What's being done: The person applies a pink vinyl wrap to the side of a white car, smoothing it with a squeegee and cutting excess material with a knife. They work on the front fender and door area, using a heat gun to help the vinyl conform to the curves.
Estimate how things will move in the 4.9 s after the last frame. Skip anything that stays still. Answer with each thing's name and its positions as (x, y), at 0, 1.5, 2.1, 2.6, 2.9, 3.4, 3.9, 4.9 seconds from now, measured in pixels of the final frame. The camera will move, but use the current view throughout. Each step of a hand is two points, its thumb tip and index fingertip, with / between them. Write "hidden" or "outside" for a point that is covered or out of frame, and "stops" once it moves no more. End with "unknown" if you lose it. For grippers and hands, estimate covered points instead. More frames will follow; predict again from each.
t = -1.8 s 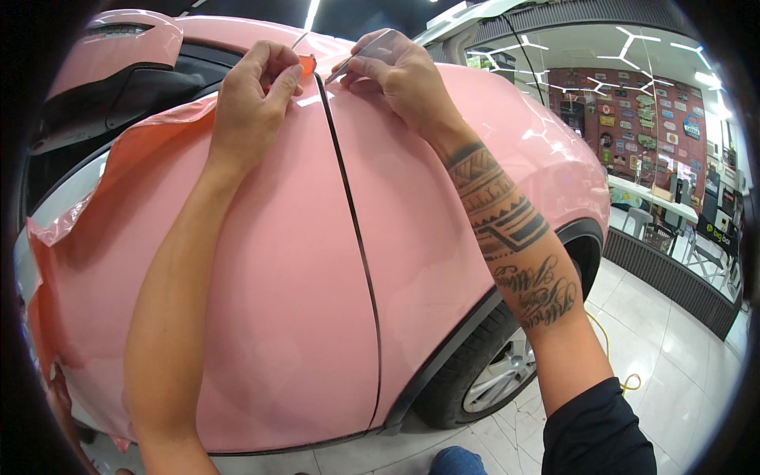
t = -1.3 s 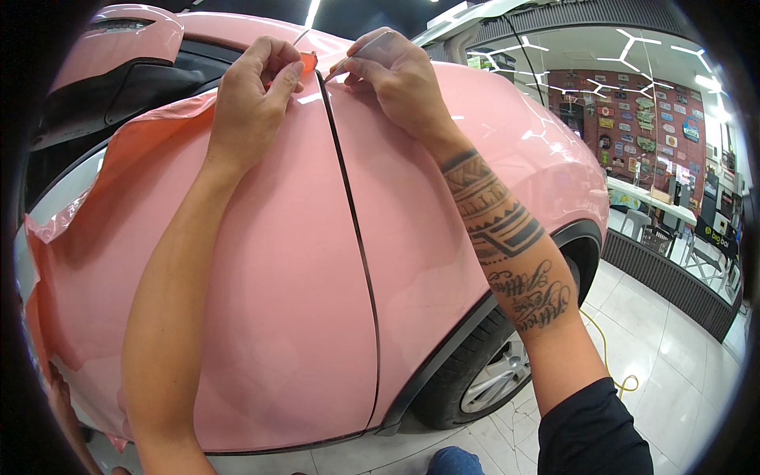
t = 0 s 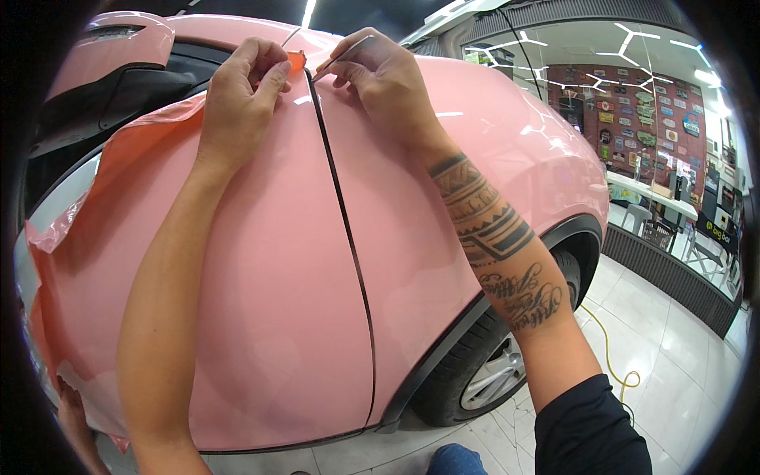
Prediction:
slim silver utility knife: (341, 57) (343, 56) (351, 48) (346, 54) (347, 50) (351, 54) (353, 53) (409, 86)
pink vinyl wrap sheet: (220, 264) (218, 264) (219, 261) (217, 264) (216, 264) (218, 266) (219, 266) (213, 281)
left hand: (287, 63)/(289, 60) (287, 64)/(288, 61) (284, 62)/(285, 58) (288, 62)/(287, 62) (287, 65)/(288, 63) (289, 61)/(288, 59) (290, 61)/(289, 61) (313, 78)/(304, 72)
right hand: (339, 65)/(335, 59) (332, 55)/(337, 56) (343, 44)/(346, 45) (333, 54)/(338, 57) (332, 48)/(338, 52) (334, 52)/(339, 52) (337, 52)/(340, 53) (392, 80)/(395, 82)

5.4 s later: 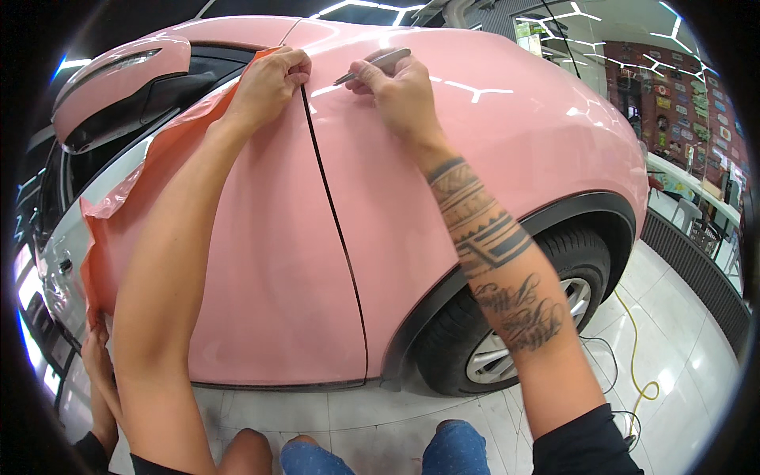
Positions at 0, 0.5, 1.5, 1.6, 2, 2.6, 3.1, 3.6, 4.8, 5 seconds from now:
slim silver utility knife: (374, 65) (436, 54) (439, 59) (439, 56) (439, 56) (437, 56) (434, 54) (416, 60) (404, 61) (396, 64)
pink vinyl wrap sheet: (223, 237) (214, 231) (236, 225) (234, 223) (234, 221) (235, 224) (230, 227) (233, 226) (242, 226) (242, 228)
left hand: (303, 76)/(301, 71) (284, 64)/(286, 56) (294, 70)/(298, 58) (292, 69)/(296, 58) (294, 69)/(295, 59) (291, 68)/(297, 53) (290, 70)/(288, 62) (287, 69)/(284, 67) (286, 68)/(296, 43) (287, 68)/(311, 33)
right hand: (356, 61)/(364, 65) (426, 49)/(428, 53) (427, 56)/(430, 58) stops

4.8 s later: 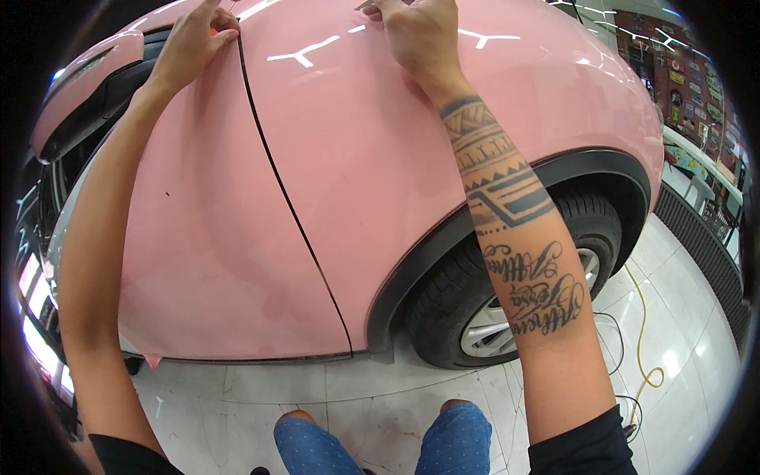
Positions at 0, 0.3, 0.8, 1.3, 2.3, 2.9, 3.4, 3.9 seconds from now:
slim silver utility knife: (367, 5) (359, 9) (361, 5) (363, 6) (361, 2) (513, 445) (520, 434) (530, 414)
teal heat gun: hidden hidden hidden hidden (606, 441) (606, 441) (598, 424) (646, 380)
pink vinyl wrap sheet: (176, 204) (173, 207) (172, 205) (172, 207) (177, 239) stops
left hand: (227, 31)/(235, 5) (228, 32)/outside (227, 35)/outside (232, 30)/(231, 24) (247, 91)/(251, 73) unknown
right hand: outside outside outside outside (379, 31)/(373, 50) (519, 441)/(517, 448) (596, 419)/(585, 417) (630, 408)/(638, 378)

